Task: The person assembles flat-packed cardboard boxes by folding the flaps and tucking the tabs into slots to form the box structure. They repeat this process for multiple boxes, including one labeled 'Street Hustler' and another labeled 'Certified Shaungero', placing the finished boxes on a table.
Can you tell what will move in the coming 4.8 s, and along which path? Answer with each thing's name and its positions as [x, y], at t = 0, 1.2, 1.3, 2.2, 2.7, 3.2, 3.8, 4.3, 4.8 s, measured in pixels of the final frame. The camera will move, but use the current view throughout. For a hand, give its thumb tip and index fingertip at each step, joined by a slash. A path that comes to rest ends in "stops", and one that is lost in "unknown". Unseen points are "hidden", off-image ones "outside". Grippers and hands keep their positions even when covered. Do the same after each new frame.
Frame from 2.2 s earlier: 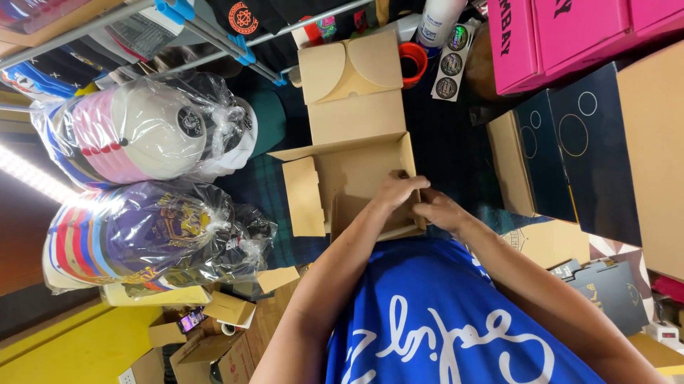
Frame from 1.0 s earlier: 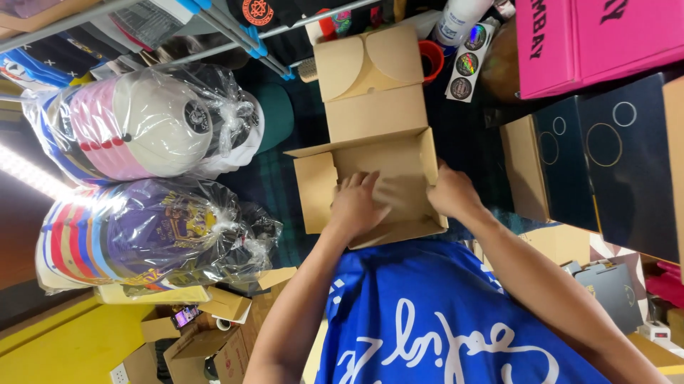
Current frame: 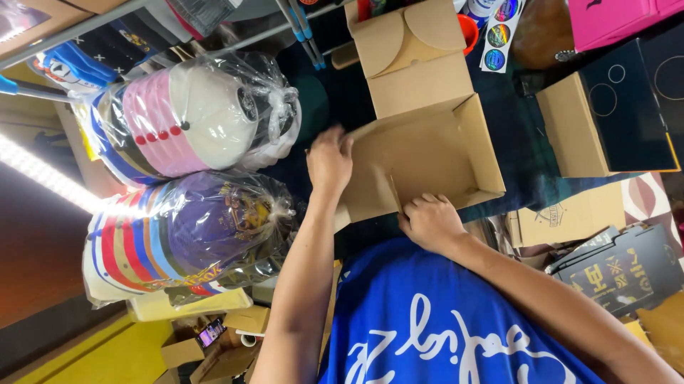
left hand: [354, 144]/[336, 124] [381, 170]/[363, 140] [381, 174]/[363, 141] [369, 214]/[367, 181] [416, 185]/[398, 183] [398, 189]/[372, 164] [402, 188]/[393, 185] [420, 174]/[408, 166] [400, 161]/[382, 150]
right hand: [397, 215]/[410, 214] [398, 204]/[388, 161] [397, 206]/[387, 161] [393, 195]/[385, 157] [432, 131]/[415, 152] [392, 160]/[399, 148] [381, 128]/[380, 142] [386, 154]/[379, 175] [385, 133]/[380, 149]

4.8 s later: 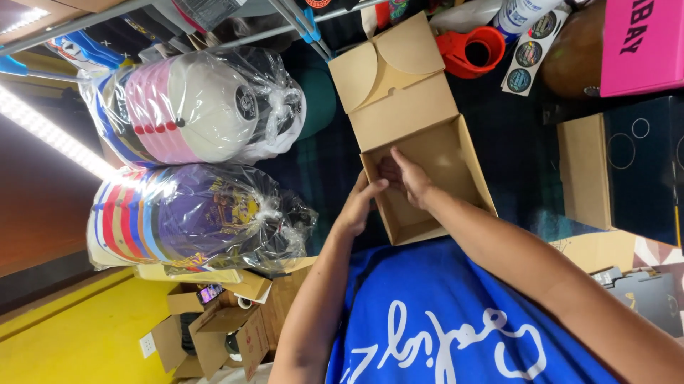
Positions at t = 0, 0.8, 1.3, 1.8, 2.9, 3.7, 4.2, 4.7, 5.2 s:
brown Street Hustler cardboard box: [421, 160] [426, 168] [427, 169] [423, 170] [412, 175] [420, 180] [425, 216] [414, 224] [389, 252]
left hand: [394, 182]/[382, 163] [412, 220]/[403, 210] [401, 205]/[377, 176] [380, 158]/[381, 160] [378, 120]/[332, 91] [358, 169]/[356, 147] [367, 272]/[373, 258] [318, 260]/[324, 249] [287, 283]/[283, 255]
right hand: [387, 147]/[383, 158] [391, 183]/[391, 212] [406, 187]/[405, 178] [470, 174]/[478, 158] [423, 120]/[482, 59] [444, 158]/[521, 87] [453, 262]/[502, 211] [499, 178]/[431, 159] [498, 259]/[412, 178]

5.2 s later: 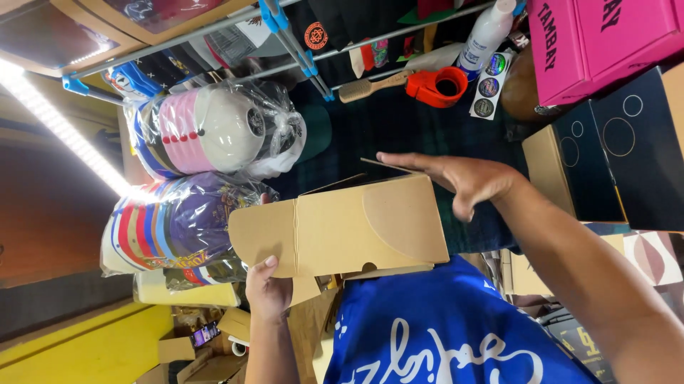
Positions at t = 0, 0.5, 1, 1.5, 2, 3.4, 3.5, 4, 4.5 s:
brown Street Hustler cardboard box: [369, 224] [373, 201] [371, 201] [372, 205] [386, 222] [405, 198] [398, 195] [387, 202] [397, 184]
left hand: [280, 262]/[277, 236] [287, 205]/[304, 172] [322, 177]/[333, 155] [327, 189]/[338, 184] [320, 244]/[371, 190] [329, 161]/[321, 142] [322, 158]/[315, 137] [345, 209]/[330, 169] [334, 182]/[330, 152]
right hand: [452, 207]/[385, 160] [411, 150]/[363, 139] [453, 130]/[453, 117] [438, 190]/[465, 162] [411, 187]/[401, 168] [444, 163]/[435, 142] [436, 162]/[431, 141] [421, 195]/[421, 175] [445, 144]/[441, 132]

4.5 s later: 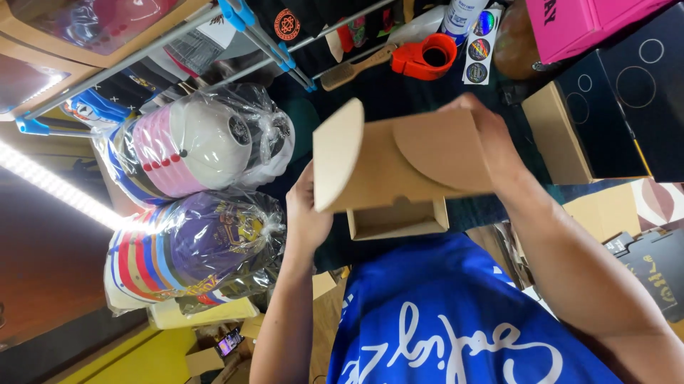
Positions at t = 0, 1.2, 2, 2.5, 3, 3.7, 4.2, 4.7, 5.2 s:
brown Street Hustler cardboard box: [404, 176] [388, 158] [393, 159] [394, 174] [375, 169] [362, 138] [361, 133] [360, 136] [359, 139]
left hand: [338, 185]/[328, 154] [387, 216]/[372, 194] [339, 211]/[323, 198] [319, 219]/[333, 192] [293, 197]/[306, 160] [329, 161]/[303, 128] [360, 185]/[285, 109] [358, 196]/[292, 129] [300, 160]/[291, 126]
right hand: [449, 126]/[442, 113] [403, 205]/[433, 166] [467, 179]/[461, 174] [466, 174]/[449, 149] [435, 153]/[428, 112] [408, 105]/[403, 87] [415, 105]/[400, 80] [417, 109]/[394, 84] [415, 111]/[391, 84]

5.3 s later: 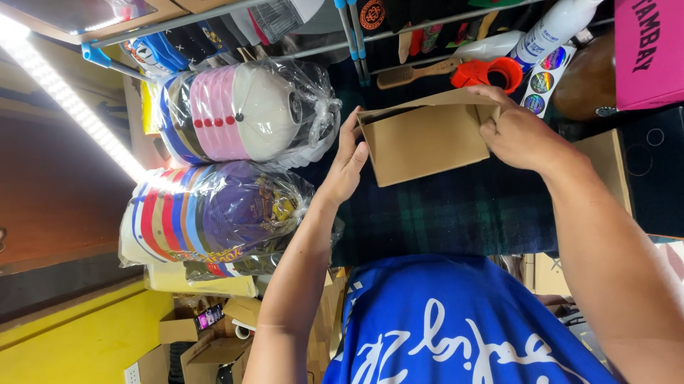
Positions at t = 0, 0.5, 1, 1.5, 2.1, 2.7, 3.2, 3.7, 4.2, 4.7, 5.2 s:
left hand: [362, 146]/[356, 110] [374, 142]/[358, 101] [369, 127]/[367, 114] [362, 133]/[360, 110] [361, 135]/[361, 113] [371, 170]/[361, 116] [377, 173]/[361, 124] [373, 175]/[356, 125] [374, 172]/[355, 139] [371, 175]/[370, 154] [345, 160]/[352, 141]
right hand: [491, 123]/[470, 91] [492, 120]/[469, 89] [488, 122]/[465, 87] [486, 123]/[469, 88] [483, 123]/[467, 90] [490, 132]/[472, 93] [496, 128]/[467, 94] [494, 122]/[474, 90] [494, 119]/[472, 87] [493, 121]/[486, 129] [486, 137]/[469, 96]

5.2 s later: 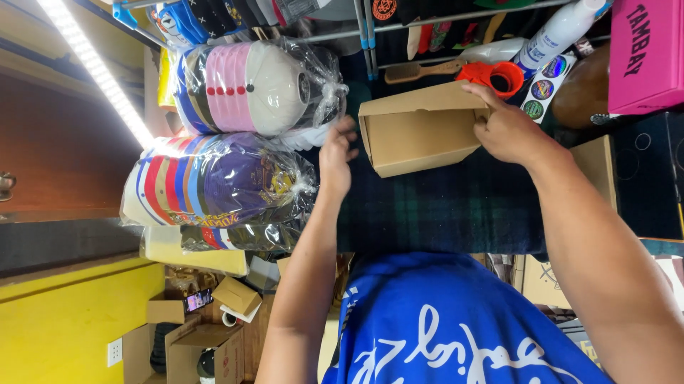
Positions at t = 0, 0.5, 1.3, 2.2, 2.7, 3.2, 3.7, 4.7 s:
brown Street Hustler cardboard box: [420, 130] [430, 138] [429, 170] [432, 196] [418, 229] outside hidden hidden
left hand: [345, 139]/[353, 124] [388, 152]/[378, 115] [404, 205]/[377, 175] [416, 241]/[402, 204] [379, 243]/[358, 203] [382, 171]/[406, 121] unknown
right hand: [479, 127]/[466, 87] [491, 116]/[473, 105] [479, 197]/[481, 156] [464, 221]/[469, 210] [444, 290]/[468, 250] unknown

